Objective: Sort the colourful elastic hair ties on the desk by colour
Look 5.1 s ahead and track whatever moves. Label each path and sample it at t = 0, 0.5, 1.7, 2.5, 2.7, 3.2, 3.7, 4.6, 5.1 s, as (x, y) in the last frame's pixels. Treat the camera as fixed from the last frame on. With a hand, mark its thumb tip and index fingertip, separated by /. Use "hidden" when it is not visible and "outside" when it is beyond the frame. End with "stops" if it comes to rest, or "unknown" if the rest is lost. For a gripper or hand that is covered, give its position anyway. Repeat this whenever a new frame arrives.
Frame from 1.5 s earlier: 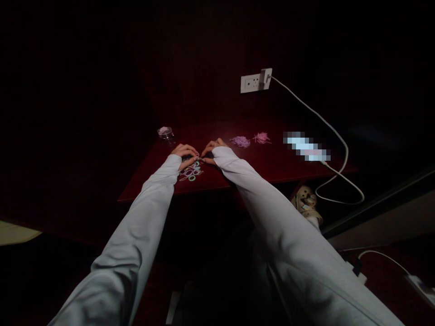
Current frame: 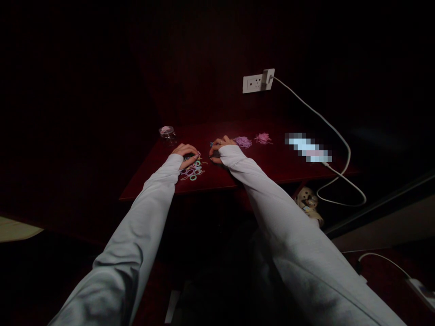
thin yellow hair tie: (205, 162) (206, 162) (217, 155) hidden hidden hidden hidden hidden hidden
thin yellow hair tie: hidden hidden hidden hidden hidden (203, 157) (218, 155) hidden hidden
right hand: (211, 159)/(210, 156) (208, 161)/(207, 161) (218, 153)/(217, 152) (205, 157)/(203, 155) (203, 158)/(202, 156) (205, 156)/(203, 157) (219, 149)/(218, 149) (207, 156)/(207, 155) (199, 162)/(199, 160)

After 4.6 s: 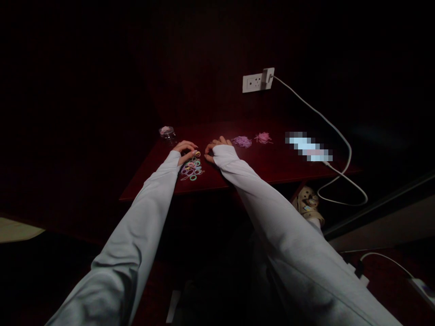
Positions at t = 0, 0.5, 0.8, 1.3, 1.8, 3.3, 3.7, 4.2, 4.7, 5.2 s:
thin yellow hair tie: hidden hidden hidden hidden hidden hidden (203, 159) (203, 158) (212, 150) hidden
left hand: (196, 151)/(193, 154) (199, 150)/(195, 154) (198, 149)/(193, 153) (196, 151)/(194, 153) (199, 156)/(196, 159) (189, 153)/(185, 156) (198, 158)/(199, 157) (199, 157)/(197, 160) stops
right hand: (206, 156)/(206, 155) (198, 162)/(198, 160) (201, 161)/(201, 161) (204, 159)/(205, 160) (200, 160)/(203, 160) unknown

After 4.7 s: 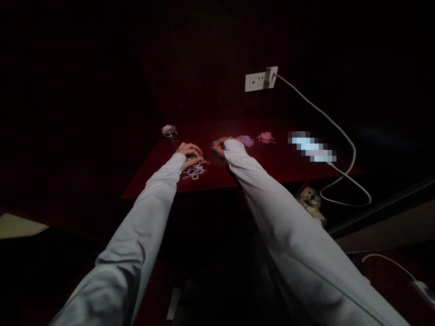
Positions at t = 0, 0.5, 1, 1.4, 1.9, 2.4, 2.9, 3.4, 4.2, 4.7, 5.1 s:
thin yellow hair tie: (207, 162) (207, 162) (207, 162) (207, 162) (207, 162) (215, 153) (218, 154) hidden hidden hidden hidden

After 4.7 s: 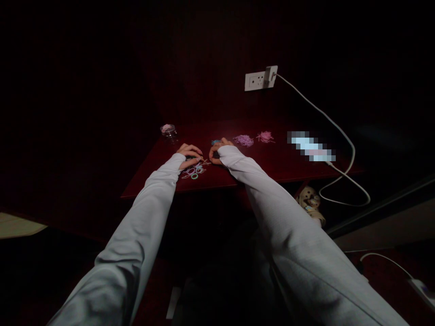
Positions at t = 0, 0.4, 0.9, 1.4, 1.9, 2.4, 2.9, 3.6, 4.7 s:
thin yellow hair tie: hidden (209, 162) (219, 153) hidden hidden hidden hidden hidden hidden
thin yellow hair tie: hidden hidden hidden hidden (207, 159) (212, 153) (219, 156) hidden hidden
right hand: (211, 159)/(210, 160) (211, 163)/(210, 162) (220, 152)/(220, 150) (210, 159)/(206, 157) (209, 160)/(206, 159) (214, 152)/(213, 151) (221, 152)/(218, 149) (211, 163)/(207, 162) (213, 162)/(209, 161)

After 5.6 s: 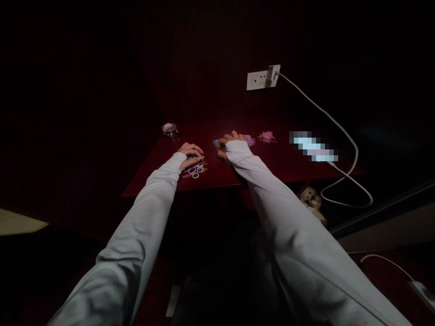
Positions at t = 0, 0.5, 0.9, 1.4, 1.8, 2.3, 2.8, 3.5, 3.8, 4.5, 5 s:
thin yellow hair tie: hidden (205, 161) (211, 156) (217, 155) hidden hidden hidden hidden hidden hidden hidden
thin yellow hair tie: hidden hidden hidden hidden hidden hidden hidden (206, 168) (209, 163) (221, 155) hidden
left hand: (202, 157)/(201, 161) (202, 157)/(202, 161) (202, 157)/(201, 161) (202, 158)/(203, 161) (202, 157)/(204, 161) (200, 153)/(201, 155) (195, 147)/(195, 153) (196, 150)/(196, 155) stops
right hand: (217, 152)/(216, 150) (209, 163)/(207, 161) (214, 155)/(211, 154) (216, 154)/(213, 151) (208, 161)/(206, 160) (215, 151)/(213, 151) (206, 160)/(206, 159) (208, 169)/(207, 168) (212, 163)/(210, 162) (224, 151)/(222, 148) (225, 151)/(223, 148)

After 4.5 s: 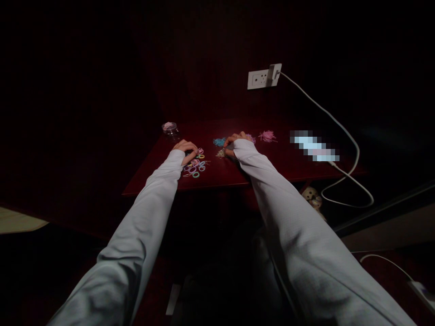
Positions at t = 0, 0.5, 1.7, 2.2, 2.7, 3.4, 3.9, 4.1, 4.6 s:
right hand: (225, 151)/(223, 148) (226, 151)/(224, 148) (223, 149)/(222, 146) (224, 150)/(223, 150) (211, 156)/(209, 154) (213, 160)/(211, 160) (219, 153)/(219, 152) (222, 154)/(221, 152) (209, 163)/(208, 160)

